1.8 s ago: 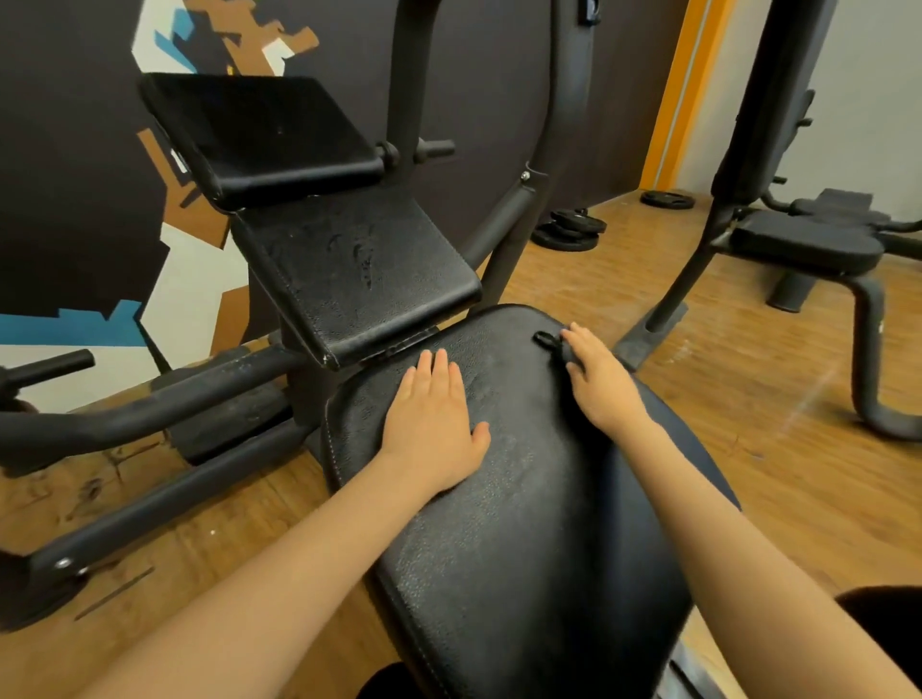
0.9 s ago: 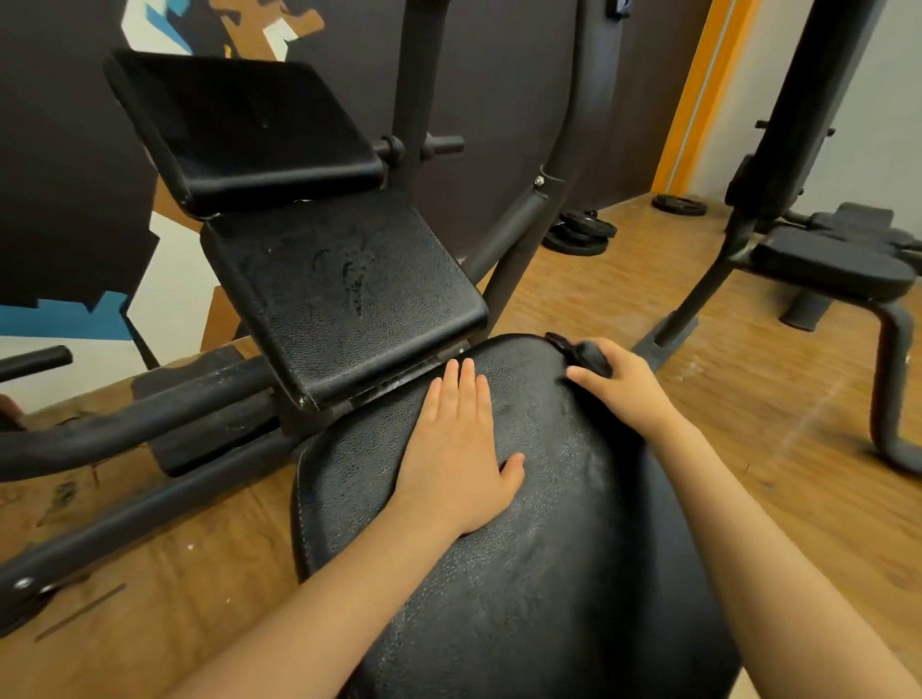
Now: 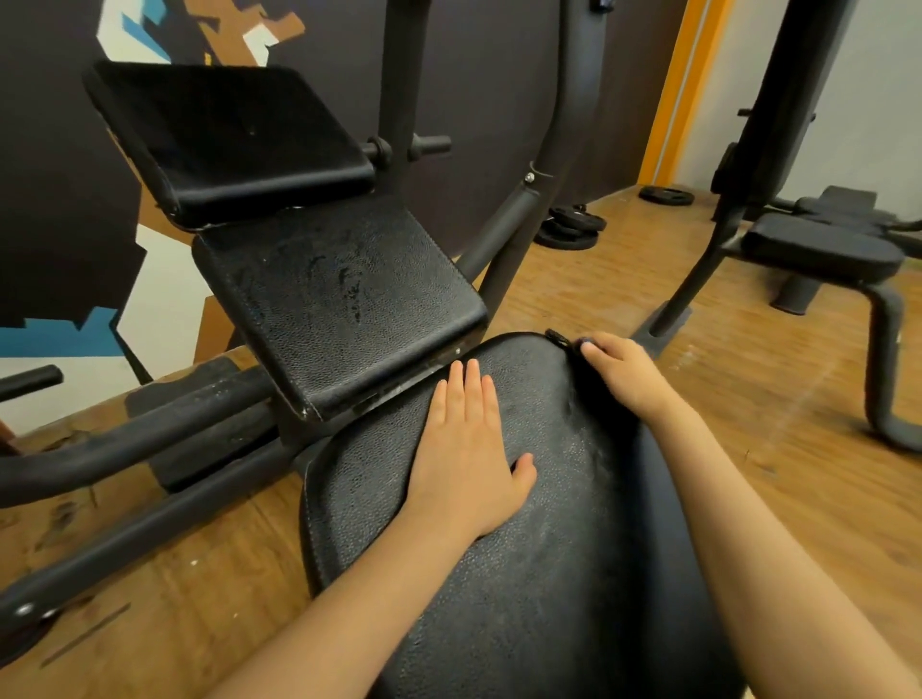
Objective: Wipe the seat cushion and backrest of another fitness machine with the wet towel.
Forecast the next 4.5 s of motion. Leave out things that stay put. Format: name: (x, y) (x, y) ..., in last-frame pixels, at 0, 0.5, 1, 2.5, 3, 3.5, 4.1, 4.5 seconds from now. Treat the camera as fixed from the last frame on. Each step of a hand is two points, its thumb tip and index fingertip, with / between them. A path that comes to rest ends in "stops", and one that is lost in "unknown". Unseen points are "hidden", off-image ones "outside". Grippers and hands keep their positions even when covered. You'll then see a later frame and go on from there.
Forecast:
blue-gray towel with black loop: (579, 346) (602, 362) (665, 406) (802, 615) (757, 666) (687, 667) outside (781, 637)
left hand: (530, 439)/(481, 357) (532, 441)/(483, 358) (531, 444)/(485, 360) (532, 446)/(489, 368) (531, 460)/(494, 385) (516, 522)/(490, 438) (488, 624)/(472, 519) (484, 617)/(477, 518)
right hand: (581, 348)/(573, 356) (583, 380)/(580, 354) (637, 420)/(643, 398) (787, 594)/(775, 623) (739, 659)/(734, 658) (677, 681)/(690, 636) outside (761, 634)/(740, 613)

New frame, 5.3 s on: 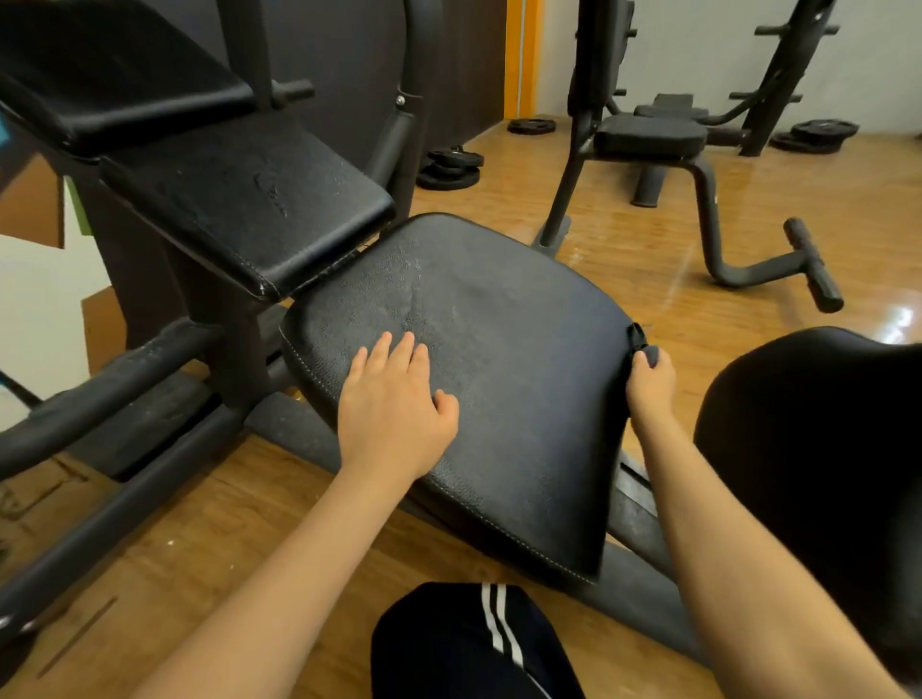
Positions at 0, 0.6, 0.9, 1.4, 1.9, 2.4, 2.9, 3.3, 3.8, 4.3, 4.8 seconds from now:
blue-gray towel with black loop: (650, 355) (628, 458) (553, 525) (538, 526) (512, 515) (528, 518) (478, 495) (504, 508) (453, 514) (420, 476) (386, 457)
left hand: (440, 381)/(418, 330) (439, 382)/(419, 336) (438, 381)/(418, 337) (436, 385)/(415, 343) (436, 386)/(416, 344) (430, 378)/(417, 347) (391, 412)/(332, 353) (388, 469)/(319, 400) (412, 512)/(317, 412) (419, 498)/(312, 409) (428, 503)/(313, 433)
right hand: (639, 359)/(635, 364) (615, 463)/(614, 427) (548, 549)/(550, 494) (531, 540)/(533, 484) (494, 533)/(506, 472) (517, 539)/(525, 478) (473, 520)/(471, 454) (497, 563)/(495, 487) (434, 539)/(439, 456) (426, 511)/(404, 441) (374, 486)/(360, 410)

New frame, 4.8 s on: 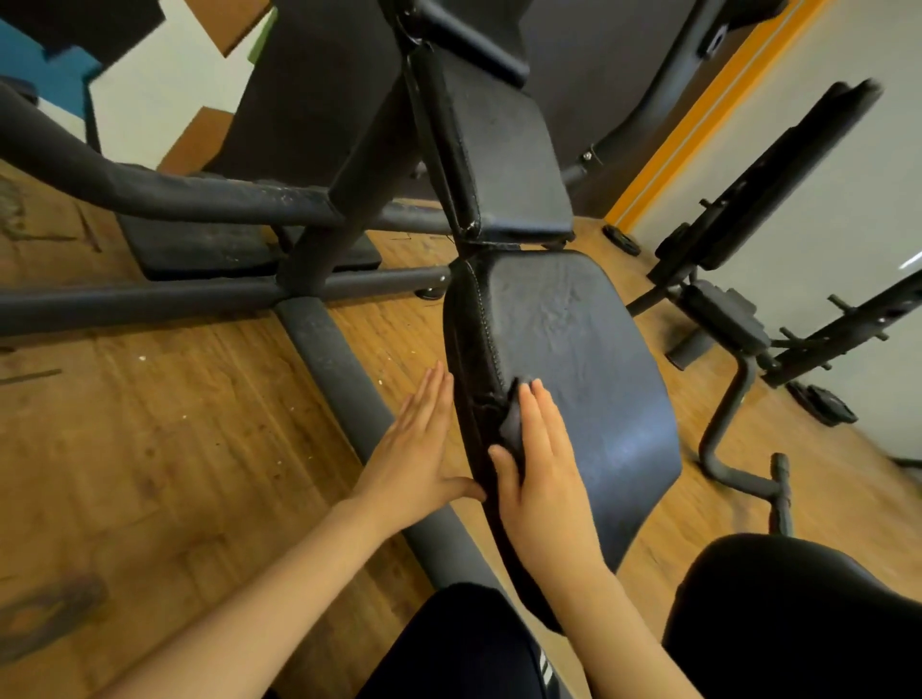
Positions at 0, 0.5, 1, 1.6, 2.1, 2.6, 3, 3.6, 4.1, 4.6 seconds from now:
blue-gray towel with black loop: (511, 422) (477, 344) (470, 286) (514, 352) (529, 311) (533, 283) (603, 322) (621, 377) (635, 428) (568, 230)
left hand: (493, 481)/(448, 362) (496, 477)/(453, 353) (490, 464)/(445, 352) (491, 359)/(470, 294) (515, 322)/(494, 248) (513, 325)/(493, 249) (514, 323)/(493, 252) (515, 326)/(496, 253) (516, 325)/(495, 255) (513, 245)/(483, 165)
right hand: (484, 438)/(516, 373) (471, 361)/(480, 296) (463, 298)/(472, 244) (504, 360)/(513, 310) (528, 320)/(533, 278) (532, 295)/(535, 256) (599, 328)/(607, 306) (615, 383)/(628, 361) (626, 432)/(637, 407) (566, 234)/(570, 203)

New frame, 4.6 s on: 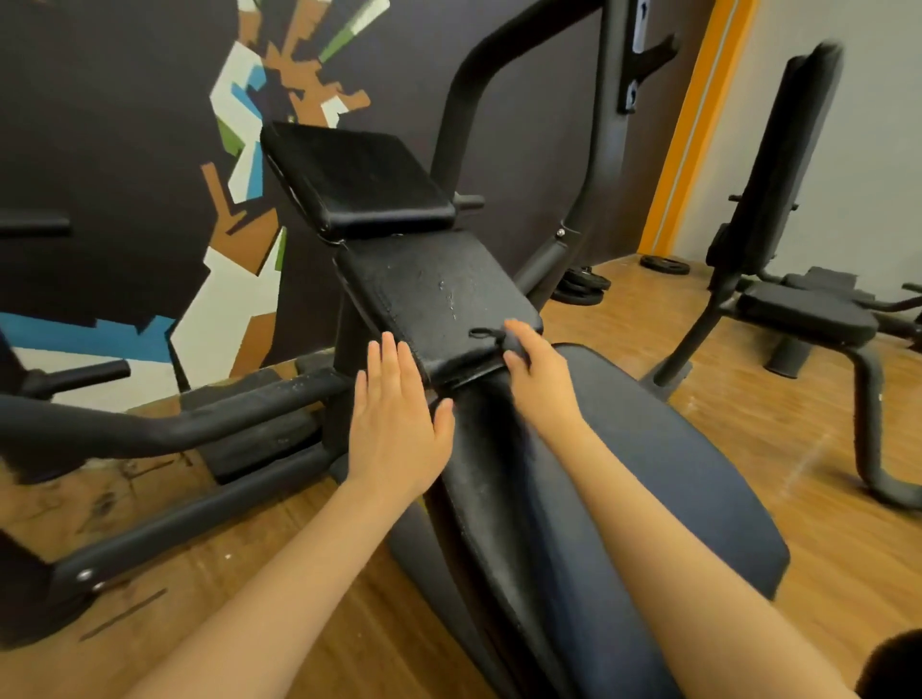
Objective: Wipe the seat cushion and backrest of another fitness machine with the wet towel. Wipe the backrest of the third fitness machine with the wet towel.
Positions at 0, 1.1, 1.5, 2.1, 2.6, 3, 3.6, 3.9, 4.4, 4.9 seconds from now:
blue-gray towel with black loop: (511, 343) (427, 279) (461, 320) (523, 404) (552, 469) (560, 486) outside hidden hidden hidden
left hand: (448, 388)/(395, 331) (437, 373)/(377, 323) (433, 374)/(377, 322) (483, 425)/(440, 372) (479, 430)/(440, 375) (481, 441)/(440, 383) outside unknown
right hand: (508, 350)/(504, 318) (431, 287)/(419, 255) (463, 333)/(456, 302) (514, 417)/(520, 375) (542, 479)/(563, 430) (549, 497)/(570, 453) outside unknown

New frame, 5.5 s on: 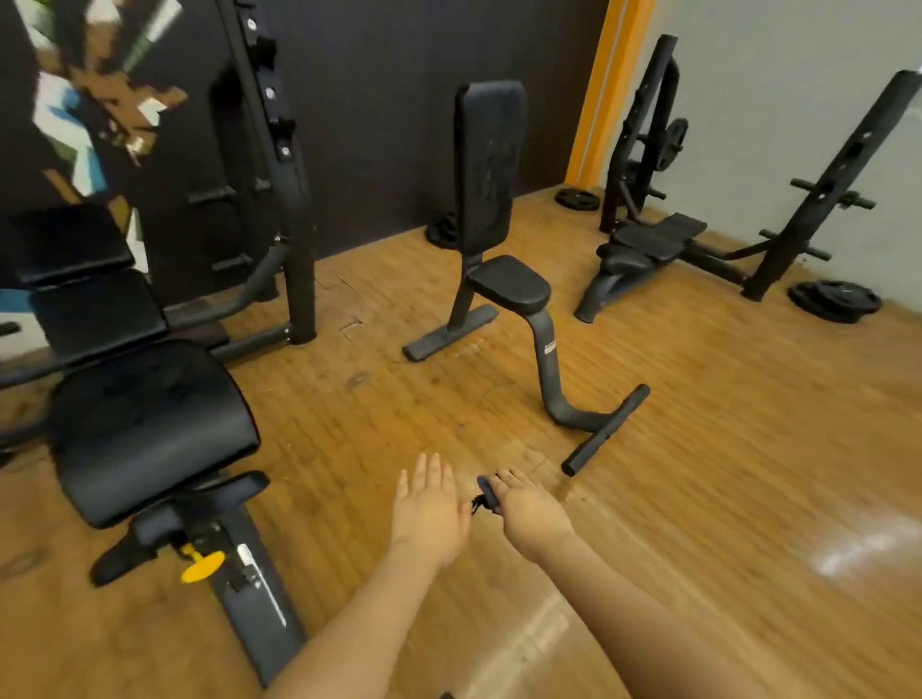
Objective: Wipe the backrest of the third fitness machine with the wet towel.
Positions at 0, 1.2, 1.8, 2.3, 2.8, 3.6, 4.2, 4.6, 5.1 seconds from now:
blue-gray towel with black loop: (488, 494) (577, 217) (517, 124) (470, 81) (485, 79) (479, 81) (491, 71) stops
left hand: (466, 493)/(443, 449) (583, 207)/(565, 187) (492, 113)/(480, 94) (468, 91)/(454, 73) (479, 80)/(467, 63) (477, 90)/(461, 88) (476, 89)/(460, 89) (478, 81)/(465, 58) (483, 86)/(462, 59)
right hand: (502, 499)/(485, 464) (584, 221)/(572, 200) (522, 125)/(515, 111) (479, 86)/(466, 72) (485, 84)/(478, 69) (485, 80)/(472, 79) (494, 70)/(484, 67) (491, 83)/(482, 73) (483, 83)/(475, 69)

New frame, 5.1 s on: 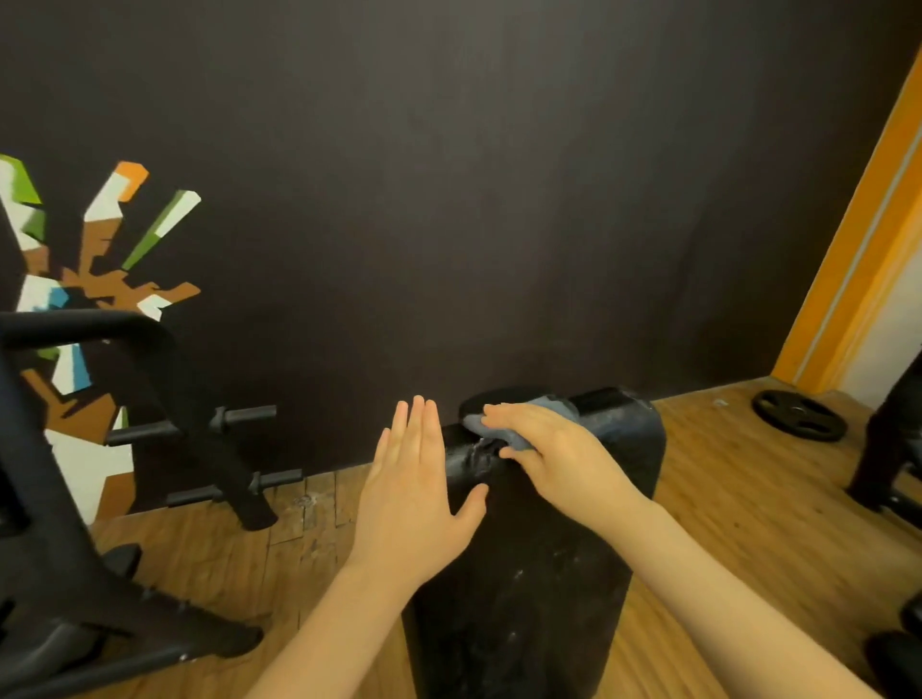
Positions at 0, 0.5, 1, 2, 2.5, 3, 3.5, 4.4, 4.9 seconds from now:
blue-gray towel with black loop: (516, 425) (527, 426) (580, 412) (662, 406) (627, 407) (610, 406) (449, 442) (402, 476) (542, 432)
left hand: (488, 464)/(424, 378) (487, 454)/(432, 383) (489, 458)/(435, 386) (574, 465)/(559, 385) (583, 470)/(565, 383) (589, 472)/(566, 380) (435, 510)/(392, 428) (327, 511)/(337, 416) (483, 479)/(497, 403)
right hand: (500, 444)/(474, 401) (485, 449)/(484, 404) (559, 413)/(559, 393) (654, 403)/(647, 381) (608, 407)/(605, 374) (594, 402)/(595, 377) (425, 452)/(420, 412) (377, 499)/(377, 454) (526, 435)/(528, 396)

